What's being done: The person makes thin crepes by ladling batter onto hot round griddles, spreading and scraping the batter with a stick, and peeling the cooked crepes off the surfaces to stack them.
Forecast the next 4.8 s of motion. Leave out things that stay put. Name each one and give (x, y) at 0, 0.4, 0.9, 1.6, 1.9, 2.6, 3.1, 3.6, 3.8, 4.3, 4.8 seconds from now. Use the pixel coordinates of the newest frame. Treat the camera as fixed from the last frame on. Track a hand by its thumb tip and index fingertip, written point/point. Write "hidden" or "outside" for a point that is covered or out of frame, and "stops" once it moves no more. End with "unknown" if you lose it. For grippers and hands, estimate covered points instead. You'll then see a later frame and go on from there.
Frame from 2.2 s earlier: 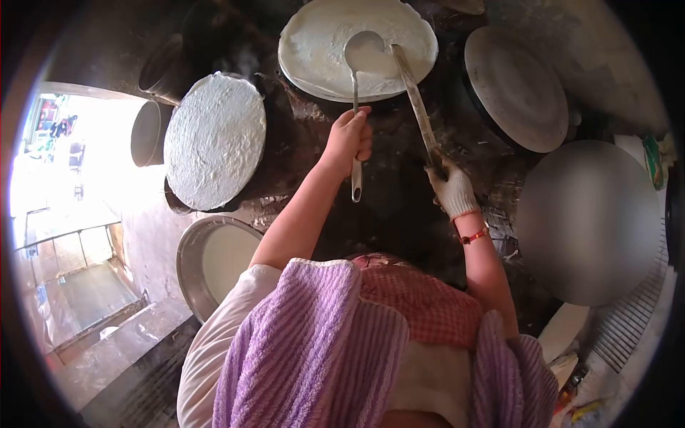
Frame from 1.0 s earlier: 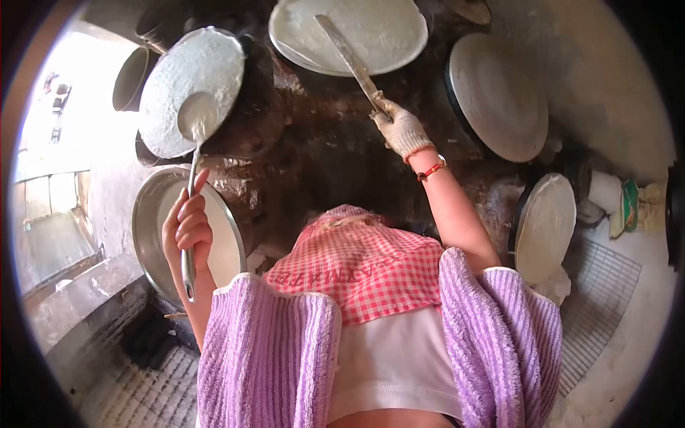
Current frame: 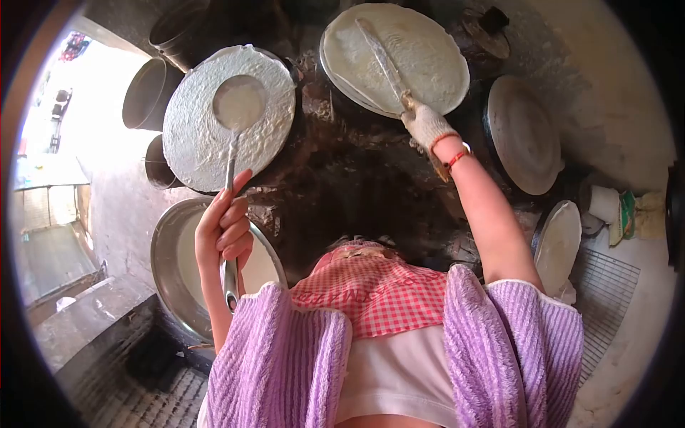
metal ladle: (230, 169) (269, 183) (225, 317) (222, 295) (224, 283) outside (206, 375) (486, 223) (554, 202) (563, 169) (563, 124)
flat wooden spreading stick: (396, 83) (419, 134) (423, 119) (247, 287) (237, 282) (203, 392) (272, 318) (535, 246) (559, 248) (558, 221) (556, 166)
left hand: (223, 193)/(246, 172) (255, 207)/(288, 181) (219, 340)/(232, 310) (226, 300)/(233, 300) (229, 287)/(236, 291) outside/(161, 419) (204, 377)/(209, 373) (480, 222)/(494, 230) (554, 208)/(546, 210) (559, 177)/(555, 171) (562, 128)/(564, 131)
right hand: (404, 113)/(403, 107) (437, 157)/(422, 155) (427, 134)/(424, 128) (256, 297)/(259, 286) (256, 295)/(252, 281) (231, 401)/(197, 377) (305, 321)/(295, 304) (515, 274)/(520, 259) (539, 276)/(541, 264) (550, 240)/(547, 231) (548, 175)/(545, 172)

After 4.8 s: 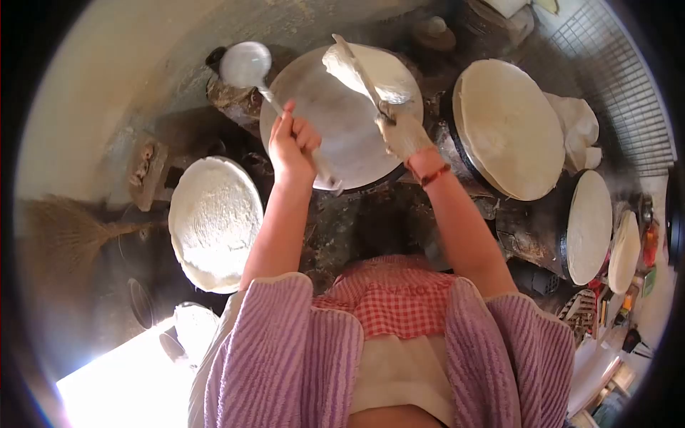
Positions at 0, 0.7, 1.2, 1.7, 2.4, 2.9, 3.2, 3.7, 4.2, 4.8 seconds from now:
metal ladle: (279, 109) (174, 272) (186, 271) (194, 302) (194, 316) (207, 213) (224, 192) (275, 205) (324, 223) (215, 311)
flat wooden spreading stick: (375, 96) (380, 130) (345, 119) (352, 129) (355, 103) (338, 111) (344, 95) (341, 128) (438, 176) (362, 196)
left hand: (286, 111)/(294, 104) (186, 280)/(187, 263) (196, 278)/(198, 259) (207, 311)/(204, 288) (208, 323)/(202, 301) (218, 229)/(212, 217) (243, 218)/(227, 202) (294, 234)/(274, 214) (327, 250)/(320, 225) (225, 317)/(223, 302)
right hand: (378, 121)/(378, 117) (384, 159)/(391, 142) (358, 140)/(362, 132) (376, 151)/(372, 139) (366, 114)/(360, 104) (398, 108)/(383, 101) (370, 95)/(361, 88) (381, 129)/(373, 123) (416, 210)/(417, 207) (377, 225)/(376, 228)

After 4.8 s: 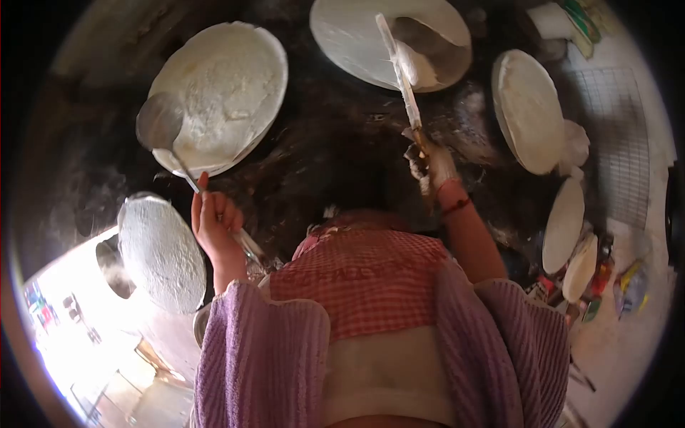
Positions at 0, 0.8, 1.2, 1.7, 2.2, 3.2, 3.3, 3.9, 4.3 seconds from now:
metal ladle: (193, 182) (301, 107) (321, 96) (379, 60) (433, 85) (170, 311) (180, 326) (197, 402) (220, 358)
flat wooden spreading stick: (409, 98) (469, 72) (448, 75) (445, 75) (445, 97) (393, 66) (351, 62) outside outside
thin round crepe: (219, 96) (219, 96) (219, 96) (219, 96) (219, 96) (219, 96) (219, 96) (224, 90) (216, 77)
left hand: (205, 192)/(207, 173) (311, 128)/(306, 105) (329, 108)/(327, 94) (385, 61)/(391, 61) (438, 74)/(445, 66) (171, 327)/(177, 300) (185, 343)/(190, 320) (230, 423)/(212, 393) (228, 377)/(229, 349)
right hand: (419, 129)/(407, 136) (472, 80)/(461, 94) (450, 97)/(445, 87) (461, 107)/(454, 101) (462, 119)/(454, 118) (367, 121)/(362, 106) (330, 117)/(326, 109) (256, 17)/(269, 17) outside

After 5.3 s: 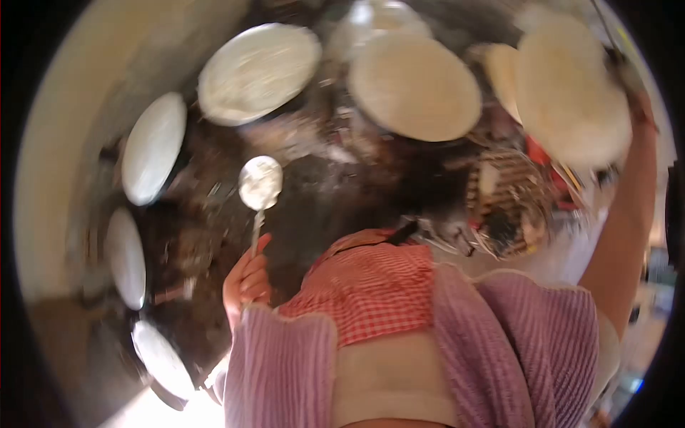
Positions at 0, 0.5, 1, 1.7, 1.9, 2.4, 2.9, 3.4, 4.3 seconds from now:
metal ladle: (256, 233) (283, 191) (250, 197) (133, 192) (150, 177) (132, 273) (132, 174) (131, 134) (140, 56)
flat wooden spreading stick: (612, 43) (495, 83) (492, 75) (175, 156) (186, 154) (169, 144) (181, 129) (164, 144) (167, 126)
thin round crepe: (570, 94) (552, 107) (552, 107) (552, 107) (552, 107) hidden hidden hidden hidden
left hand: (246, 254)/(267, 237) (257, 219)/(293, 200) (233, 209)/(261, 178) (131, 192)/(137, 187) (146, 176)/(150, 173) (139, 276)/(138, 264) (173, 244)/(149, 189) (120, 209)/(130, 162) (130, 179)/(154, 146)
right hand: (600, 56)/(598, 41) (529, 122)/(526, 108) (502, 125)/(502, 113) (212, 177)/(205, 163) (208, 170)/(206, 158) (181, 153)/(182, 142) (185, 138)/(187, 129) (169, 148)/(171, 142) (170, 132)/(172, 128)

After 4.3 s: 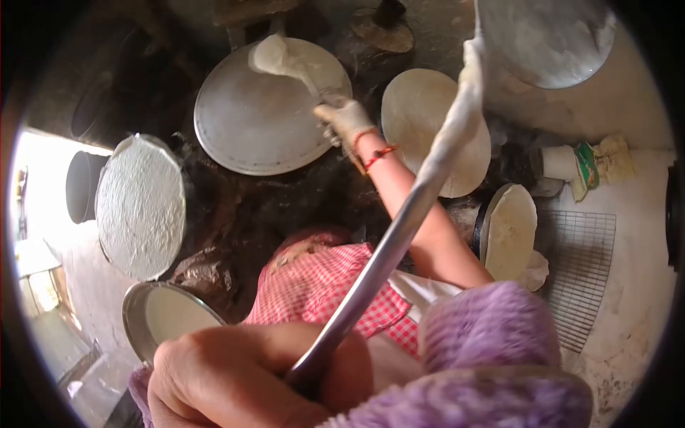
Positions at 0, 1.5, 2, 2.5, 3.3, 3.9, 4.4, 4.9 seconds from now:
metal ladle: (437, 171) (111, 257) (108, 234) (131, 200) (234, 225) (132, 290) (133, 298) (156, 302)
flat wooden spreading stick: (319, 96) (332, 77) (303, 60) (249, 92) (328, 177) (228, 189) (338, 142) (351, 127)
left hand: (318, 342)/(346, 303) (127, 269)/(122, 250) (118, 243)/(118, 225) (137, 214)/(137, 201) (239, 269)/(228, 241) (149, 306)/(145, 288) (146, 308)/(141, 286) (168, 312)/(164, 290)
right hand: (315, 108)/(319, 98) (347, 87)/(342, 79) (326, 76)/(324, 70) (280, 97)/(274, 90) (352, 219)/(353, 193) (231, 198)/(228, 201) (335, 150)/(337, 165) (356, 139)/(356, 157)

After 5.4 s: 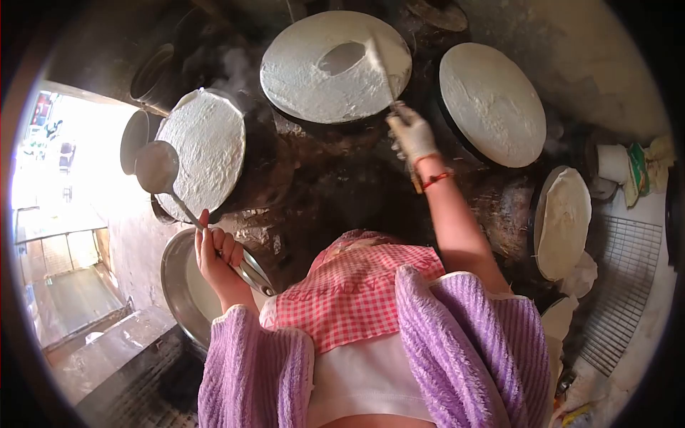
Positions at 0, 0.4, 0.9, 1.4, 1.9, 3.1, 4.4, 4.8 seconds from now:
metal ladle: (194, 218) (172, 238) (237, 147) (337, 124) (241, 143) (516, 188) (533, 248) (556, 319)
flat wooden spreading stick: (393, 102) (374, 107) (369, 89) (376, 123) (351, 122) (561, 304) outside (557, 403)
thin round crepe: (564, 223) (564, 223) (564, 223) (564, 223) (564, 223) (564, 223) (567, 399) (559, 412)
left hand: (204, 230)/(206, 210) (181, 245)/(180, 228) (244, 160)/(252, 147) (344, 120)/(349, 119) (230, 158)/(254, 138) (503, 187)/(517, 195) (527, 248)/(531, 254) (559, 321)/(554, 322)
right hand: (390, 118)/(393, 107) (368, 113)/(373, 104) (372, 101)/(375, 96) (382, 135)/(378, 128) (365, 149)/(365, 136) (561, 288)/(557, 287) (578, 419)/(580, 420) (551, 405)/(559, 401)

